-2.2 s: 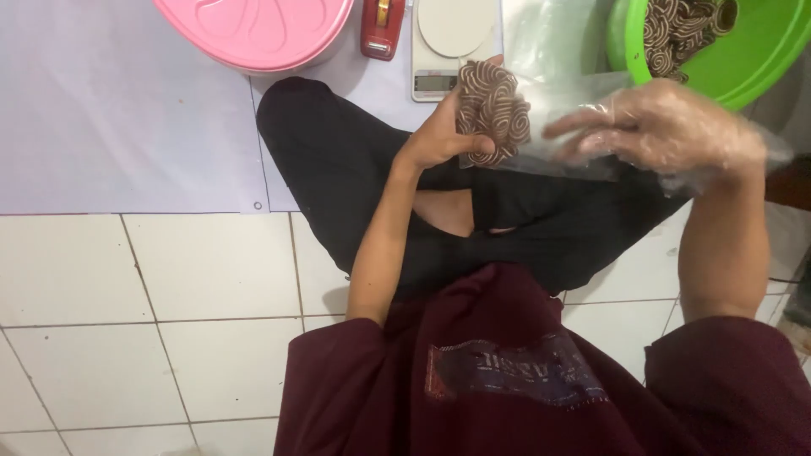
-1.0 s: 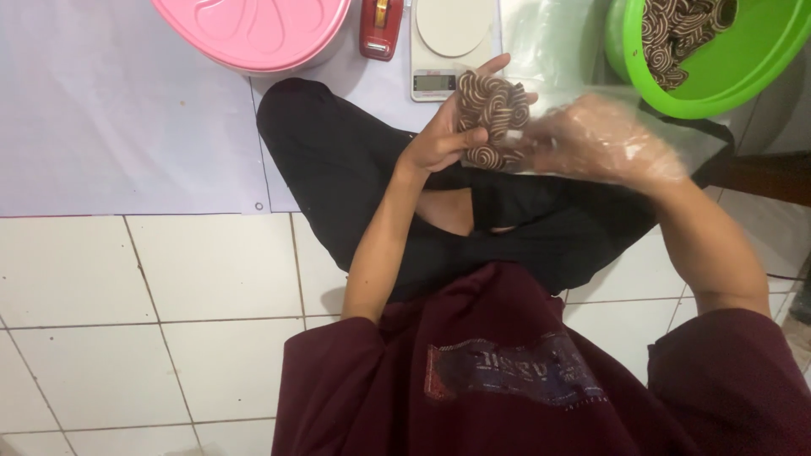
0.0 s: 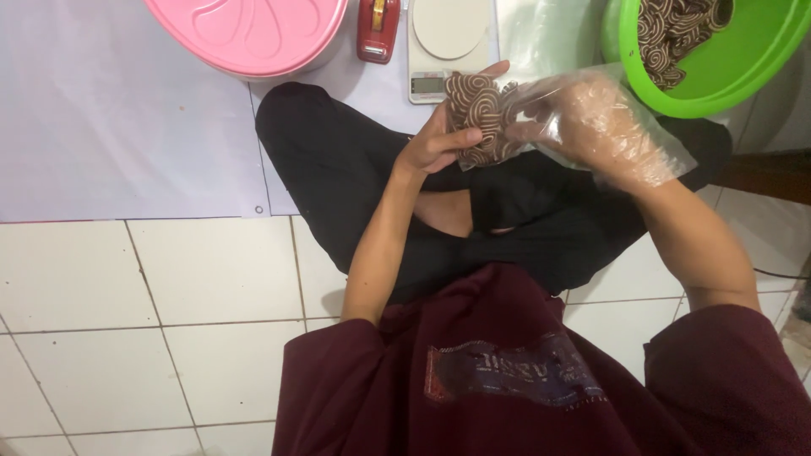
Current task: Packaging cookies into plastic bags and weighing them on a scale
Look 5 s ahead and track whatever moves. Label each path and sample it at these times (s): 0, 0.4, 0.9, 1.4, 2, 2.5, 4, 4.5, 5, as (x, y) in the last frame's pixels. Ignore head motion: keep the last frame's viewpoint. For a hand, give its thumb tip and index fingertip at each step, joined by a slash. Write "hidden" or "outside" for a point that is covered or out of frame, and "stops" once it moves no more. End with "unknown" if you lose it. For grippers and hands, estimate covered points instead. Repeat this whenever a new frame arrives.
clear plastic bag of spiral cookies: (497, 119) (493, 118) (484, 117) (457, 110) (437, 96) (449, 88) (456, 83) (445, 16) (448, 17)
brown spiral cookie: hidden (496, 118) (524, 125) (716, 48) hidden hidden hidden hidden hidden
left hand: (484, 141)/(501, 70) (483, 148)/(499, 70) (471, 146)/(486, 57) (440, 117)/(448, 51) (414, 98)/(429, 44) (423, 100)/(436, 36) (457, 94)/(442, 42) (380, 66)/(383, 55) (369, 66)/(373, 56)
right hand: (514, 133)/(531, 113) (513, 132)/(521, 102) (546, 142)/(536, 126) (678, 67)/(714, 40) unknown

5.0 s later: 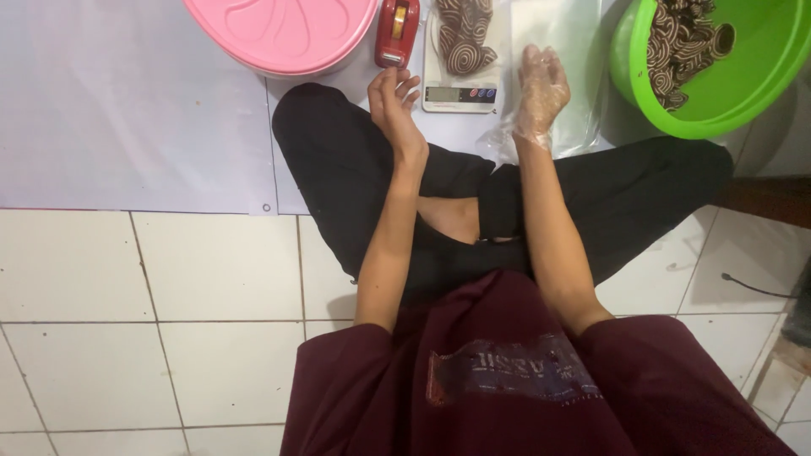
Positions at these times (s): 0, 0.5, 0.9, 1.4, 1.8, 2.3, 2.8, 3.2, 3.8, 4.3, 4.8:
clear plastic bag of spiral cookies: (465, 32) (465, 32) (465, 32) (465, 32) (492, 28) (434, 93) (425, 106) (427, 105) (425, 106) (417, 108) (421, 112)
left hand: (390, 77)/(394, 68) (389, 81)/(393, 71) (389, 81)/(393, 71) (391, 81)/(394, 72) (411, 79)/(430, 71) (423, 70)/(457, 65) (435, 71)/(449, 49) (447, 76)/(453, 56) (440, 79)/(442, 53) (417, 74)/(434, 52) (423, 79)/(449, 71)
right hand: (533, 53)/(552, 50) (542, 59)/(543, 55) (540, 59)/(542, 55) (539, 57)/(541, 51) (509, 46)/(512, 35) (608, 91)/(622, 66) (636, 68)/(642, 36) (677, 32)/(692, 19) (616, 37)/(630, 4) (655, 35)/(662, 30) (614, 42)/(616, 20)

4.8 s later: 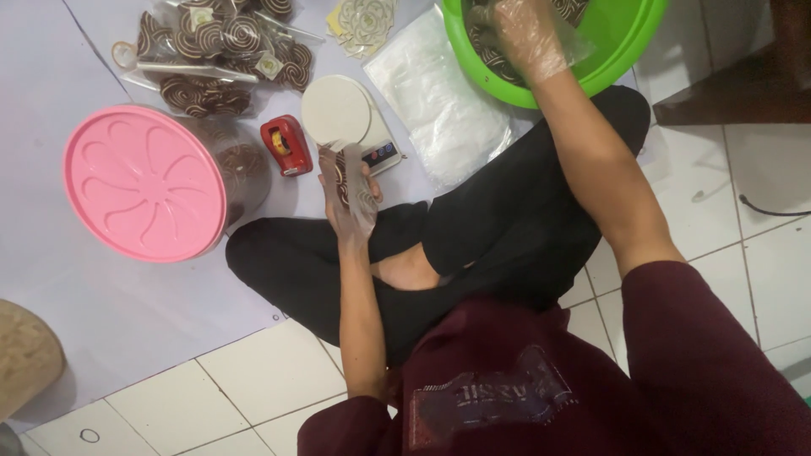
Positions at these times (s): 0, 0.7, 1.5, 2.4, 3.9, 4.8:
clear plastic bag of spiral cookies: (347, 187) (353, 174) (376, 166) (379, 162) (348, 111) (348, 111)
left hand: (321, 173)/(344, 151) (323, 175)/(353, 152) (336, 172)/(363, 151) (332, 173)/(360, 150) (290, 198)/(303, 178) (294, 197)/(308, 176)
right hand: (485, 38)/(475, 20) (503, 33)/(501, 11) (444, 178)/(431, 163) (376, 220)/(362, 188) (418, 102)/(436, 77) (422, 104)/(435, 84)

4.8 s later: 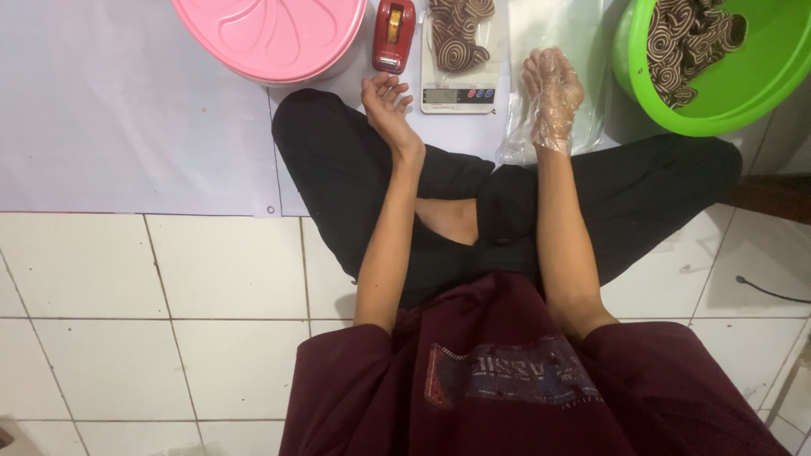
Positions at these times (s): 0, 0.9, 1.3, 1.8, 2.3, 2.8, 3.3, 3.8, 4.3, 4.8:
clear plastic bag of spiral cookies: (460, 30) (495, 104) (484, 97) (429, 61) (436, 63) (468, 90) (475, 115) (468, 123) (477, 130) (465, 113)
small paper label: hidden hidden hidden hidden hidden outside (475, 114) (461, 143) (463, 153) (462, 135)
left hand: (366, 86)/(386, 73) (480, 120)/(461, 58) (479, 135)/(474, 97) (425, 103)/(415, 66) (435, 105)/(424, 62) (459, 138)/(453, 80) (457, 162)/(466, 104) (448, 166)/(459, 104) (453, 170)/(468, 105) (448, 154)/(455, 94)
right hand: (549, 56)/(553, 48) (526, 90)/(529, 81) (587, 32)/(579, 11) outside outside outside (503, 89)/(479, 90) (468, 133)/(464, 126) (467, 128)/(457, 134) (480, 42)/(478, 39)

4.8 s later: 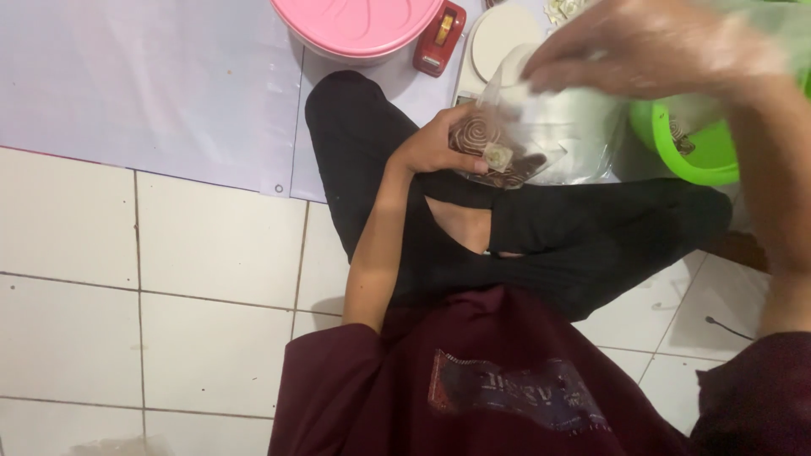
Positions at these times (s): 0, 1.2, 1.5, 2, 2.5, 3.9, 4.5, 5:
clear plastic bag of spiral cookies: (502, 137) (506, 124) (507, 127) (511, 147) (511, 163) (495, 162) (498, 159) (510, 153)
small paper label: (498, 157) (502, 151) (505, 150) (512, 167) (509, 184) (491, 179) (491, 174) (507, 158)
left hand: (482, 172)/(498, 118) (485, 118)/(485, 107) (472, 110)/(481, 106) (493, 123)/(491, 123) (490, 119)/(498, 120) (471, 140)/(480, 114) (469, 124)/(483, 115) (487, 118)/(502, 107)
right hand: (550, 73)/(542, 71) (543, 109)/(535, 108) (553, 112)/(541, 104) (553, 128)/(540, 121) (552, 136)/(540, 123) (527, 146)/(525, 130) (531, 133)/(530, 121) (544, 125)/(545, 112)

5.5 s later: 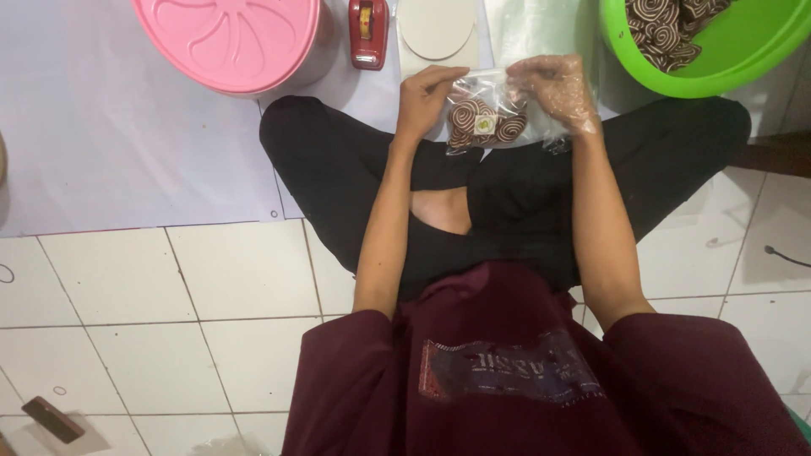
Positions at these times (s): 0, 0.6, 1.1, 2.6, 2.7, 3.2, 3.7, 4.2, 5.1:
clear plastic bag of spiral cookies: (487, 111) (482, 93) (486, 106) (449, 146) (450, 144) (462, 146) (455, 136) (452, 150) (456, 161)
left hand: (450, 85)/(463, 71) (459, 83)/(455, 57) (460, 94)/(459, 84) (461, 128)/(455, 72) (459, 125)/(452, 70) (463, 128)/(460, 102) (463, 121)/(454, 101) (461, 133)/(449, 80) (463, 152)/(458, 90)
right hand: (521, 82)/(513, 69) (515, 89)/(522, 56) (544, 81)/(544, 69) (494, 101)/(466, 104) (484, 103)/(461, 107) (496, 121)/(488, 102) (486, 109)/(480, 104) (478, 106)/(468, 109) (487, 131)/(467, 123)

